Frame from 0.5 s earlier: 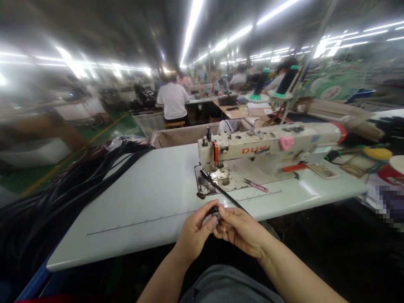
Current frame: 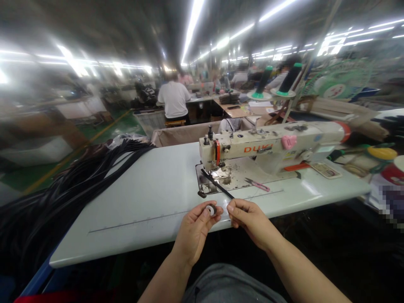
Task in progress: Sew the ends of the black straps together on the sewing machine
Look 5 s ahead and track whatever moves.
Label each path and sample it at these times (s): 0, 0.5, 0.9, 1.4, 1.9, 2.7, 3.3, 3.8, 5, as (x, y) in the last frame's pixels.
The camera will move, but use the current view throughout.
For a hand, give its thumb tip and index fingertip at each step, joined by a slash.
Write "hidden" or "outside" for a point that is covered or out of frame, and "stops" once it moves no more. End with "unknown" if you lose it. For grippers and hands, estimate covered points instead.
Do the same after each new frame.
dark metal bobbin case: (210, 210) (215, 218) (218, 239) (203, 240) hidden hidden hidden hidden hidden
silver bobbin with black thread: (210, 210) (217, 219) (219, 242) (202, 245) (201, 227) (201, 232) (202, 210) (199, 196) (210, 189)
left hand: (209, 207)/(214, 204) (217, 217)/(214, 214) (215, 251)/(225, 238) (190, 246)/(207, 245) (192, 227)/(207, 232) (191, 231)/(208, 236) (197, 212)/(208, 208) (194, 198)/(203, 193) (207, 190)/(212, 187)
right hand: (227, 203)/(232, 216) (220, 207)/(229, 219) (228, 209)/(226, 208) (259, 161)/(258, 158) (263, 129)/(256, 127) (291, 127)/(285, 127) (304, 134)/(305, 138) (264, 125)/(261, 128) (263, 125)/(262, 128)

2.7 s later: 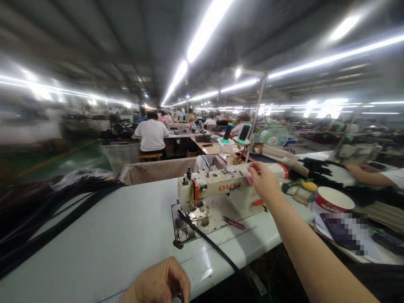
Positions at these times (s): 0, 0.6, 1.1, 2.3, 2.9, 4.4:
silver bobbin with black thread: (177, 300) (178, 266) (174, 245) (187, 234) (186, 241) (193, 254)
left hand: (164, 302)/outside (172, 269)/(185, 261) (169, 249)/(180, 240) (184, 236)/(189, 230) (183, 243)/(188, 234) (190, 253)/(197, 249)
right hand: (250, 169)/(246, 168) (259, 174)/(261, 177) (231, 166)/(230, 168) (230, 166)/(230, 167) (233, 168)/(232, 169) (232, 167)/(229, 166)

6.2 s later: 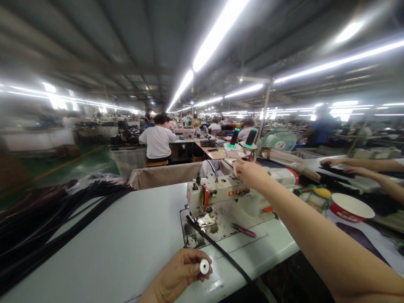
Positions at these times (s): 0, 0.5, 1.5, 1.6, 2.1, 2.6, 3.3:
pink thread snips: (244, 230) (244, 230) (253, 194) (252, 191) (243, 180) (233, 209) (205, 277)
silver bobbin with black thread: (205, 266) outside outside outside outside (199, 272) (187, 240)
left hand: (202, 269)/(209, 262) outside outside outside outside (195, 274)/(204, 267) (185, 241)/(189, 234)
right hand: (239, 175)/(238, 177) (248, 200)/(246, 202) (253, 198)/(253, 201) (252, 193)/(254, 195) (244, 183)/(248, 187) (231, 211)/(235, 219) (203, 276)/(209, 287)

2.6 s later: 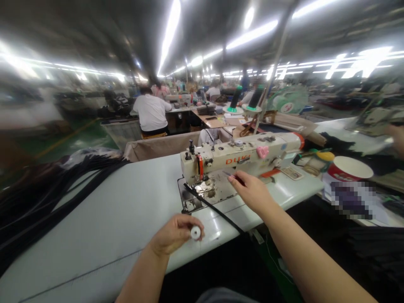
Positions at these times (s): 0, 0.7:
pink thread snips: (231, 176) (203, 233)
silver bobbin with black thread: (196, 232) (184, 206)
left hand: (191, 235)/(201, 228) (181, 207)/(186, 200)
right hand: (229, 178)/(233, 185) (201, 232)/(207, 240)

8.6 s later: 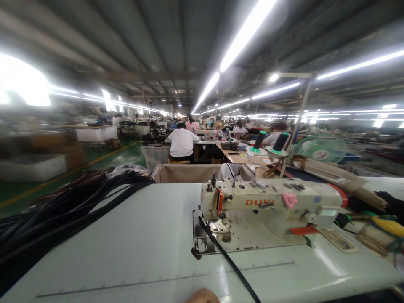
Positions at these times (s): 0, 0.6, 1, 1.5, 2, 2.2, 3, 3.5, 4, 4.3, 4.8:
black strap: (227, 256) (214, 269) (211, 282) (207, 279) (207, 277) (208, 278) (219, 277) stops
pink thread snips: hidden outside outside outside outside outside (218, 230) (217, 229) (220, 230) (223, 231) (227, 233)

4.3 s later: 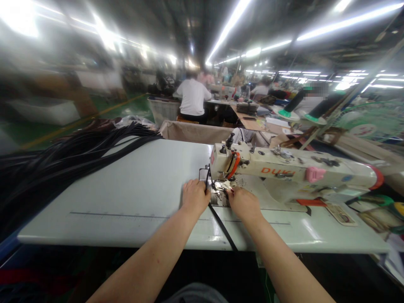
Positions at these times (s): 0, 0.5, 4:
black strap: (218, 220) (218, 220) (210, 216)
left hand: (206, 189)/(204, 191) (206, 189)/(204, 191) (187, 177)/(186, 180)

